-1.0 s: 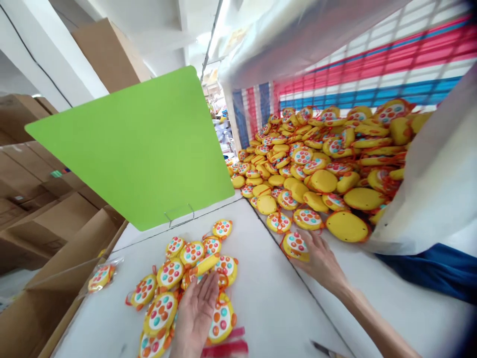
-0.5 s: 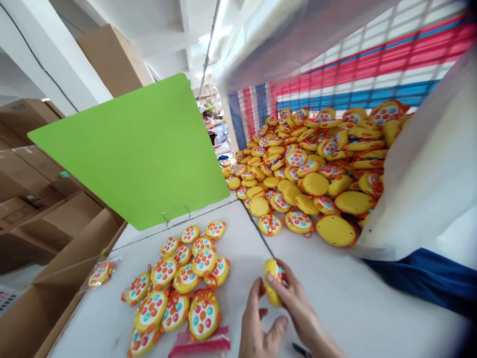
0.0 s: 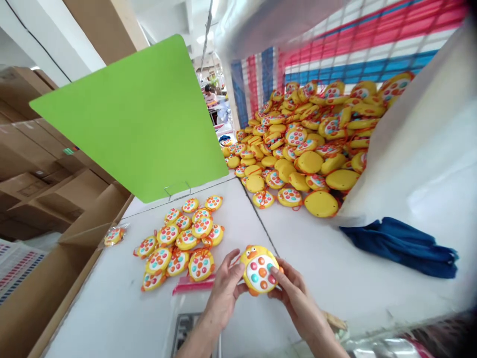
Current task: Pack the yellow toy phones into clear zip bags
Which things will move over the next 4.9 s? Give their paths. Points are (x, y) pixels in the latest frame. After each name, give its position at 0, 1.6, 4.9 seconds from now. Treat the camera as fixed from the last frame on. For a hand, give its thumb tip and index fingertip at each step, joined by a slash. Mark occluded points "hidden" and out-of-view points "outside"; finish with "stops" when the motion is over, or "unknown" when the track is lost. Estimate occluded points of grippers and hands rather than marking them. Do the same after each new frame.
dark blue cloth: (402, 246) (402, 246) (235, 238)
left hand: (244, 260)/(243, 249) (263, 284)/(252, 251) unknown
right hand: (270, 262)/(264, 258) (262, 258)/(262, 253) (247, 233)/(248, 220)

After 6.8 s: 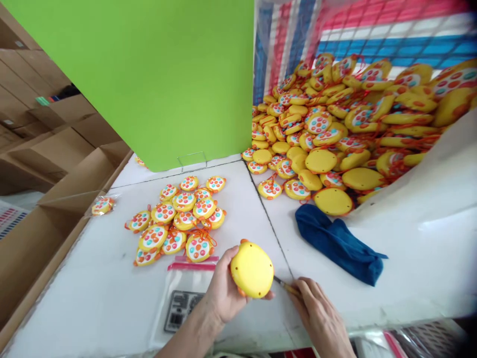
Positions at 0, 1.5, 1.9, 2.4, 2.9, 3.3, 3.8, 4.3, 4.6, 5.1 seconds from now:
yellow duck toy phone: (252, 270) (249, 277) (249, 273) (248, 273) (246, 273) (244, 273) (243, 276) (243, 280) (244, 279) (240, 281)
thin wooden-handled knife: (294, 290) (292, 298) (285, 303) (285, 304) (282, 307) (276, 303) (275, 304) (275, 301) (275, 302) (271, 300)
left hand: (237, 246)/(246, 245) (247, 264)/(253, 249) (248, 257)/(252, 247) (249, 259)/(255, 247) (247, 255)/(256, 246) (244, 257)/(254, 247) (244, 259)/(252, 249) (246, 265)/(253, 253) (246, 265)/(252, 253) (243, 269)/(249, 256)
right hand: (291, 292)/(291, 289) (284, 293)/(276, 288) (278, 294)/(274, 301) (277, 297)/(274, 303) (275, 299)/(272, 307) (272, 297)/(270, 303) (271, 294)/(269, 300) (268, 289)/(267, 297) (267, 289)/(266, 299) (265, 289)/(264, 299)

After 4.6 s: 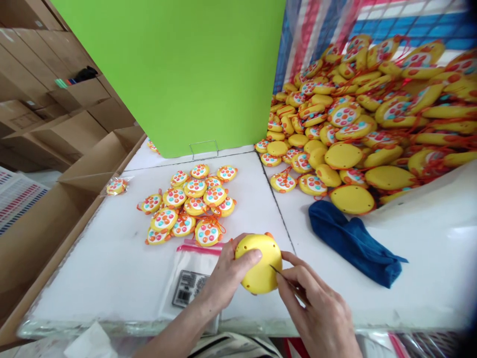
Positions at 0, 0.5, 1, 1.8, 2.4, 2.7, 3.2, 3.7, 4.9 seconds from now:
yellow duck toy phone: (258, 264) (254, 266) (252, 265) (251, 270) (251, 269) (251, 269) (249, 269) stops
thin wooden-handled knife: (295, 287) (292, 286) (286, 292) (286, 294) (286, 293) (286, 293) (283, 292) (281, 293) (283, 289)
left hand: (262, 250)/(267, 240) (258, 254)/(264, 243) (253, 254)/(259, 246) (253, 260)/(259, 247) (253, 258)/(257, 245) (252, 258)/(256, 245) (250, 258)/(255, 246) (249, 259)/(255, 246) (247, 257)/(248, 245)
right hand: (281, 276)/(280, 285) (279, 275)/(277, 285) (274, 278)/(272, 287) (272, 284)/(271, 291) (273, 281)/(272, 291) (272, 282)/(270, 292) (270, 281)/(270, 292) (269, 280)/(267, 290) (269, 277)/(267, 286)

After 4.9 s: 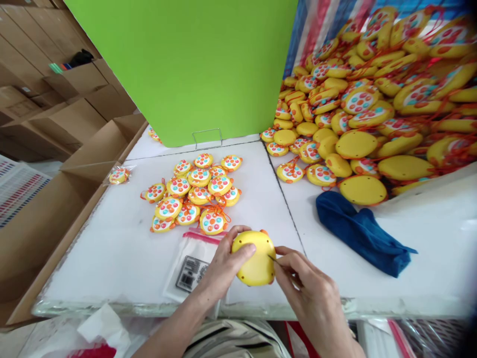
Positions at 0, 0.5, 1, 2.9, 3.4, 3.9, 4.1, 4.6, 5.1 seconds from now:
yellow duck toy phone: (253, 258) (243, 247) (248, 250) (236, 239) (207, 208) (207, 208) (187, 203) (197, 224) (205, 233)
yellow duck toy phone: (220, 185) (220, 185) (220, 185) (220, 185) (220, 188) (206, 178) (217, 185) stops
thin wooden-handled knife: (294, 276) (343, 275) (352, 270) stops
left hand: (255, 245)/(255, 234) (242, 236)/(256, 239) (257, 257)/(270, 256) (206, 255)/(213, 247) unknown
right hand: (278, 264)/(276, 273) (321, 263)/(322, 260) (300, 253)/(294, 241) (234, 230)/(239, 221) (206, 189)/(210, 184) (194, 176)/(199, 180) (171, 198)/(178, 202) (179, 210)/(191, 202) (178, 229)/(192, 216)

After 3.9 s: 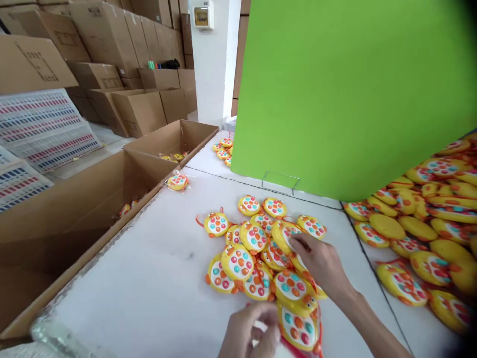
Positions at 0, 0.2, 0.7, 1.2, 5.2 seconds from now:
yellow duck toy phone: (295, 291) (274, 272) (291, 323) (301, 345) hidden
yellow duck toy phone: (289, 239) (309, 257) stops
yellow duck toy phone: (402, 284) (402, 284) (402, 284) (402, 284) (290, 339)
left hand: (278, 324)/(280, 309) (286, 297)/(274, 266) outside/(296, 312) outside/(296, 315) (338, 331)/outside
right hand: (291, 239)/(289, 243) (286, 279)/(281, 279) (304, 312)/(295, 286) (301, 351)/(298, 313) outside

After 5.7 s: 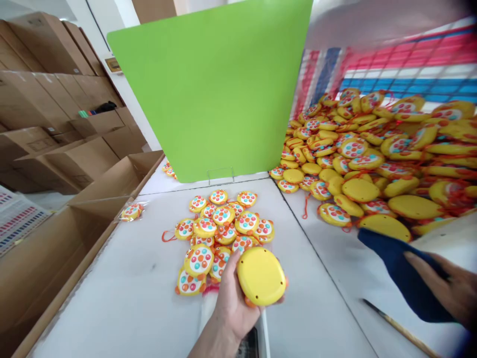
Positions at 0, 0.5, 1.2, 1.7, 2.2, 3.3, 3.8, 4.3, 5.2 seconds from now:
yellow duck toy phone: (261, 275) (248, 315) (260, 315) (260, 317) (254, 312) (259, 323) (253, 329) (250, 326) outside
dark blue cloth: (319, 274) (252, 274) (309, 264) (334, 259) outside outside outside (414, 347) (414, 347)
left hand: (240, 246)/(265, 250) (251, 271)/(260, 267) (250, 276)/(271, 291) (252, 277)/(270, 292) (246, 276)/(262, 289) (253, 287)/(266, 297) (242, 289)/(263, 301) (234, 295)/(257, 296) outside/(260, 316)

